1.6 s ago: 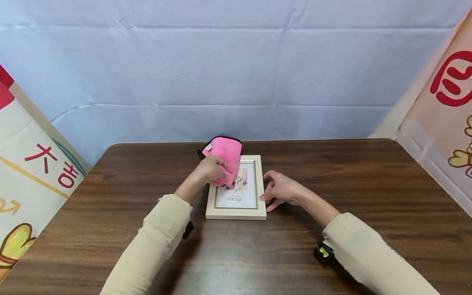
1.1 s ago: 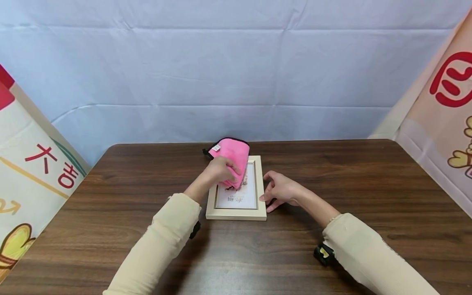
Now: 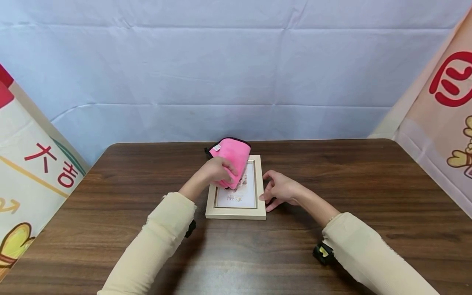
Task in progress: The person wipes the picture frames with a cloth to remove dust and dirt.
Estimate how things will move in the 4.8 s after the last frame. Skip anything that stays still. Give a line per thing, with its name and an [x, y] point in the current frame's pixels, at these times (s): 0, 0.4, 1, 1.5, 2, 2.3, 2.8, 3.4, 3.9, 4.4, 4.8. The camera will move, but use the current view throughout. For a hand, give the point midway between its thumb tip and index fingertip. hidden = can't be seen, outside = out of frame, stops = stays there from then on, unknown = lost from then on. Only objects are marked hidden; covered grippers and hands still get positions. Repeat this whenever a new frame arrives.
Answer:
pink cloth with black trim: [232, 160] [225, 160] [226, 160] [238, 161] [243, 161] [231, 160] [215, 158] [224, 160] [239, 161] [241, 161] [225, 160]
left hand: [241, 179] [234, 177] [238, 177] [250, 179] [254, 179] [242, 178] [228, 174] [238, 176] [251, 180] [252, 180] [236, 177]

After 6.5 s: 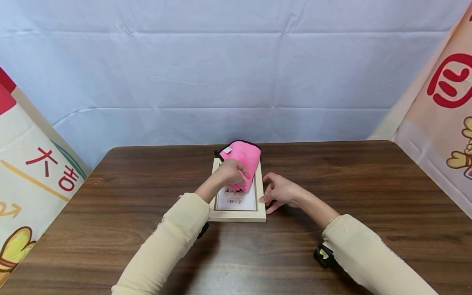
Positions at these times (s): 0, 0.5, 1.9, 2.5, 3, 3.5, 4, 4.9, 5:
pink cloth with black trim: [242, 163] [225, 162] [213, 187] [234, 188] [237, 188] [217, 188] [216, 188] [242, 188] [240, 189]
left hand: [252, 182] [235, 179] [220, 211] [244, 213] [246, 213] [222, 212] [225, 211] [253, 213] [251, 214]

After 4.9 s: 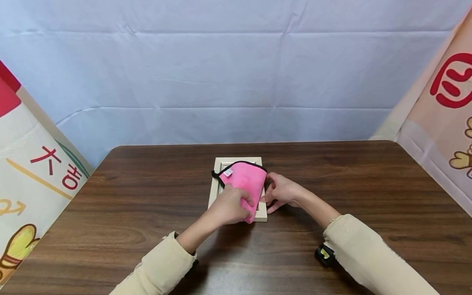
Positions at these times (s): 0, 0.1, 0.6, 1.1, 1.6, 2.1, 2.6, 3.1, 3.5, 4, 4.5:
pink cloth with black trim: [243, 188] [241, 188] [225, 188] [203, 188] [203, 189] [205, 176] [205, 168] [203, 172] [201, 186] [201, 189] [203, 177]
left hand: [254, 213] [251, 213] [229, 214] [210, 211] [209, 210] [212, 195] [214, 184] [213, 189] [209, 204] [210, 209] [213, 194]

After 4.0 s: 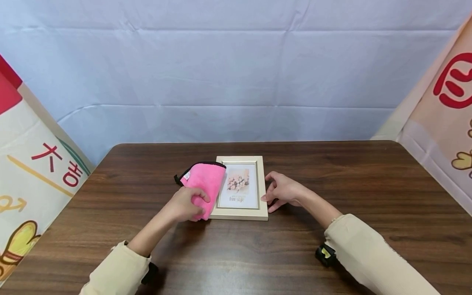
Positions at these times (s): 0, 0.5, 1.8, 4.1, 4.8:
pink cloth with black trim: [202, 188] [204, 176] [202, 176] [203, 164] [199, 180]
left hand: [210, 208] [214, 193] [212, 194] [214, 179] [209, 196]

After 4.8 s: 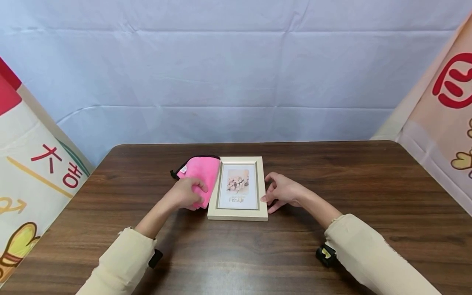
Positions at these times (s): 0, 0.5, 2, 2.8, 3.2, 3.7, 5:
pink cloth with black trim: [198, 180] [197, 190] [200, 169] [171, 172] stops
left hand: [209, 197] [208, 209] [212, 184] [181, 186] [185, 185] [192, 158] [222, 175]
right hand: [268, 190] [268, 190] [268, 190] [268, 190] [273, 182] [309, 153] unknown

